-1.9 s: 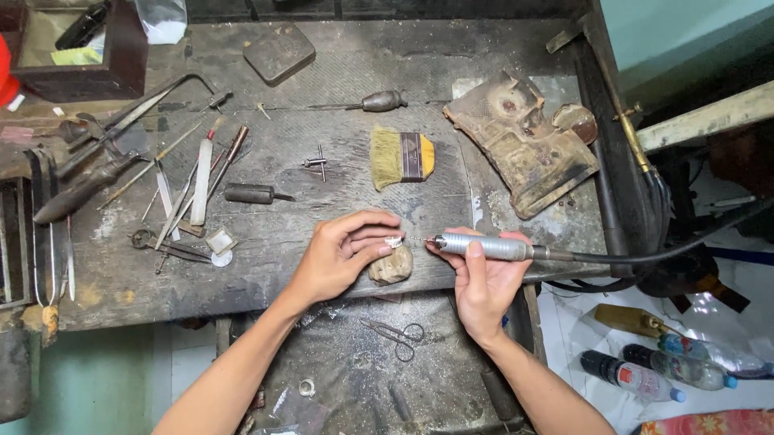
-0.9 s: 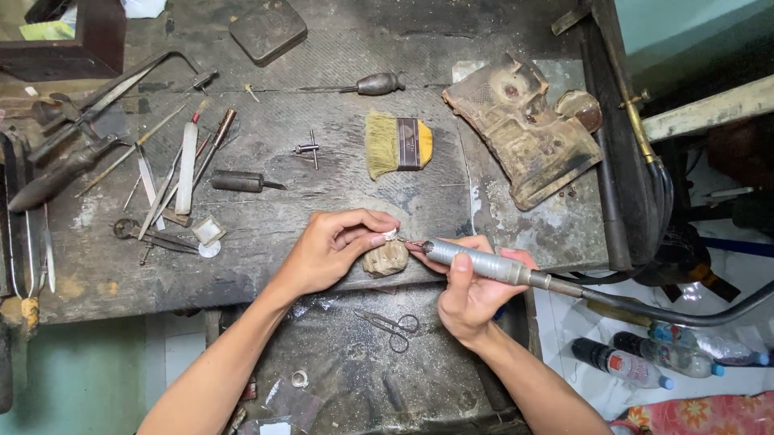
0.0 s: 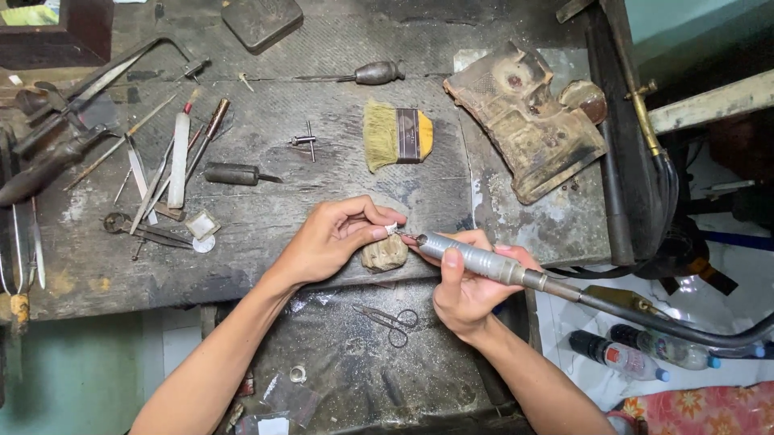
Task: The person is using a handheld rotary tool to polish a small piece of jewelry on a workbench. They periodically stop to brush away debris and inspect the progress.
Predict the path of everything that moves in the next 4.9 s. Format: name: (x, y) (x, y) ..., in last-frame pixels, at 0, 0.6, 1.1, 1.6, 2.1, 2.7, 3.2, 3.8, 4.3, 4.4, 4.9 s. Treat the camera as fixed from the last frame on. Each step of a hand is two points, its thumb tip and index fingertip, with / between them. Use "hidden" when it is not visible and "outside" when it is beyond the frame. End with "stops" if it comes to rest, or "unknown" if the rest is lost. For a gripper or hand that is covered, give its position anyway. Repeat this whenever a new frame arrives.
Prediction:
silver rotary tool handpiece: (472, 259) (469, 259) (467, 256) (465, 258) (469, 251) (469, 252) (468, 252) (464, 253) (480, 268) (488, 264) (499, 247)
right hand: (463, 252)/(506, 252) (448, 251)/(497, 254) (434, 246)/(446, 233) (427, 247)/(438, 238) (432, 244)/(441, 229) (427, 244)/(440, 230) (420, 243)/(429, 229) (416, 244)/(425, 230) (439, 249)/(445, 233) (452, 254)/(473, 227) (496, 251)/(506, 236)

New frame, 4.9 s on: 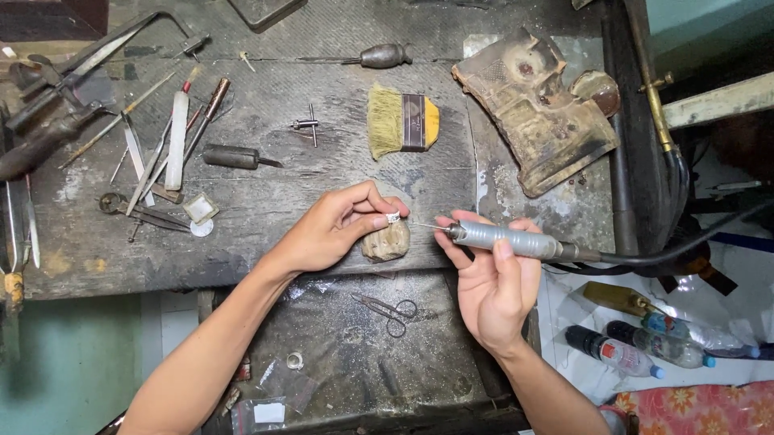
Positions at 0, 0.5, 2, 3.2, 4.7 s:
silver rotary tool handpiece: (503, 239) (497, 241) (471, 248) (461, 254) (506, 250)
right hand: (500, 243)/(510, 229) (479, 243)/(513, 228) (439, 242)/(471, 237) (421, 242)/(444, 235) (474, 241)/(499, 232)

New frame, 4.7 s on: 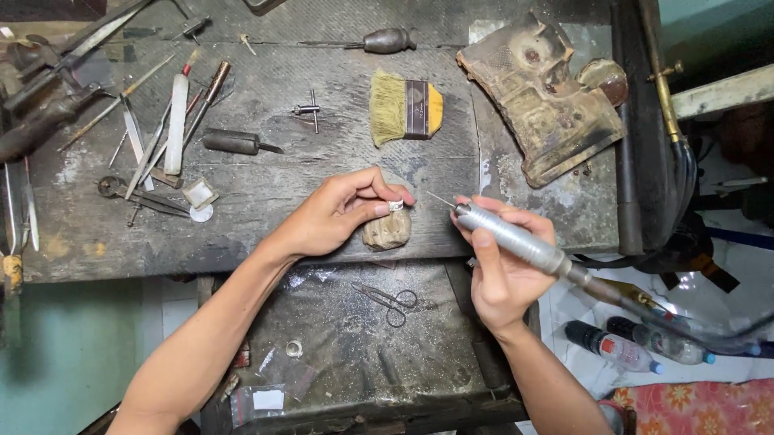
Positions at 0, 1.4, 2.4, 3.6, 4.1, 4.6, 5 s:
silver rotary tool handpiece: (508, 238) (483, 229) (483, 228) (480, 247) (476, 247) (468, 249) (468, 248)
silver ring: (395, 205) (356, 195) (356, 195) (396, 209) stops
white wax candle stick: (175, 123) (165, 112) (184, 109) (142, 122) stops
left hand: (390, 208)/(397, 203) (169, 139)/(161, 134) (183, 140)/(183, 138) (392, 215)/(401, 209) (394, 212)/(394, 212) (395, 211)/(386, 215) (397, 211)/(388, 217)
right hand: (476, 228)/(501, 219) (461, 235)/(480, 214) (473, 236)/(505, 209) (459, 241)/(496, 241) (454, 240)/(496, 242) (429, 233)/(451, 224) (430, 234)/(448, 222)

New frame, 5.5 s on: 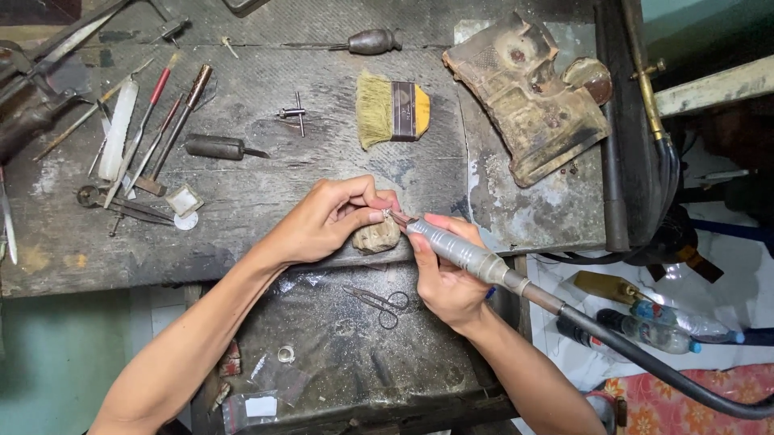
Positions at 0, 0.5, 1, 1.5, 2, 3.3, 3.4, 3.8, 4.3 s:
silver rotary tool handpiece: (457, 251) (461, 254) (461, 252) (461, 252) (462, 251) (476, 255) (478, 251) (485, 231) (484, 228)
silver ring: (386, 213) (386, 211) (386, 211) (386, 212) (386, 212) (387, 210) (386, 208) (368, 187) (367, 190)
left hand: (384, 215)/(378, 219) (383, 211)/(376, 218) (383, 214)/(376, 218) (382, 213)/(378, 217) (382, 213)/(378, 217) (379, 211)/(388, 208) (379, 211)/(388, 204) (361, 187)/(372, 169) (361, 184)/(375, 175)
right hand: (416, 235)/(433, 226) (420, 238)/(439, 231) (422, 237)/(441, 228) (424, 236)/(442, 227) (425, 235)/(442, 226) (438, 242)/(451, 222) (440, 239)/(453, 217) (454, 220)/(465, 203) (456, 218)/(467, 202)

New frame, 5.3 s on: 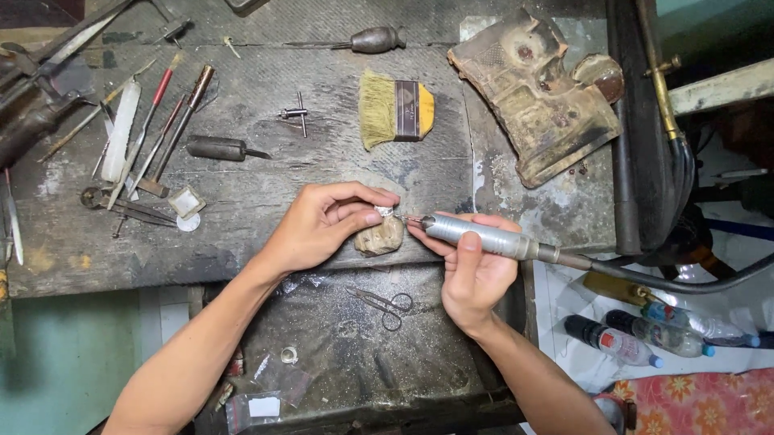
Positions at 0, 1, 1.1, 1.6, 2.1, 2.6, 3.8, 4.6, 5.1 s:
silver rotary tool handpiece: (476, 237) (467, 246) (468, 245) (467, 246) (461, 247) (461, 247) (478, 250) (482, 248) (466, 241)
right hand: (471, 233)/(476, 219) (450, 235)/(471, 232) (451, 238)/(473, 235) (444, 235)/(470, 232) (428, 233)/(443, 222) (421, 233)/(434, 220) (433, 238)/(440, 218) (459, 244)/(501, 234) (442, 235)/(477, 234)

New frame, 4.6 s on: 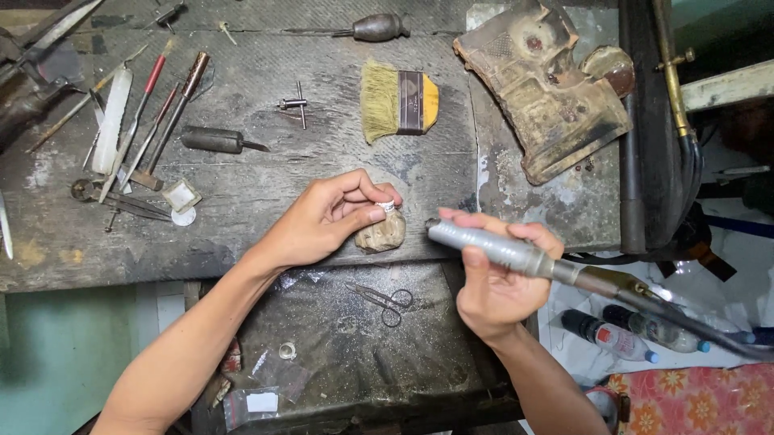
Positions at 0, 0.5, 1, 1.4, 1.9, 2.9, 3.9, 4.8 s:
silver rotary tool handpiece: (487, 248) (471, 240) (466, 238) (466, 236) (466, 240) (481, 247) (495, 239) (475, 250)
silver ring: (387, 207) (386, 206) (387, 207) (387, 208) (387, 207) (387, 207) (341, 198) (341, 198)
left hand: (381, 214)/(388, 205) (381, 215)/(388, 205) (383, 214)/(389, 207) (384, 215)/(390, 207) (384, 215)/(390, 206) (384, 215)/(391, 208) (364, 298)/(332, 310) (117, 136)/(103, 139)
right hand: (464, 244)/(508, 234) (446, 233)/(483, 233) (429, 232)/(459, 221) (429, 230)/(458, 218) (423, 232)/(449, 218) (432, 232)/(458, 223) (464, 231)/(487, 222) (448, 249)/(473, 236)

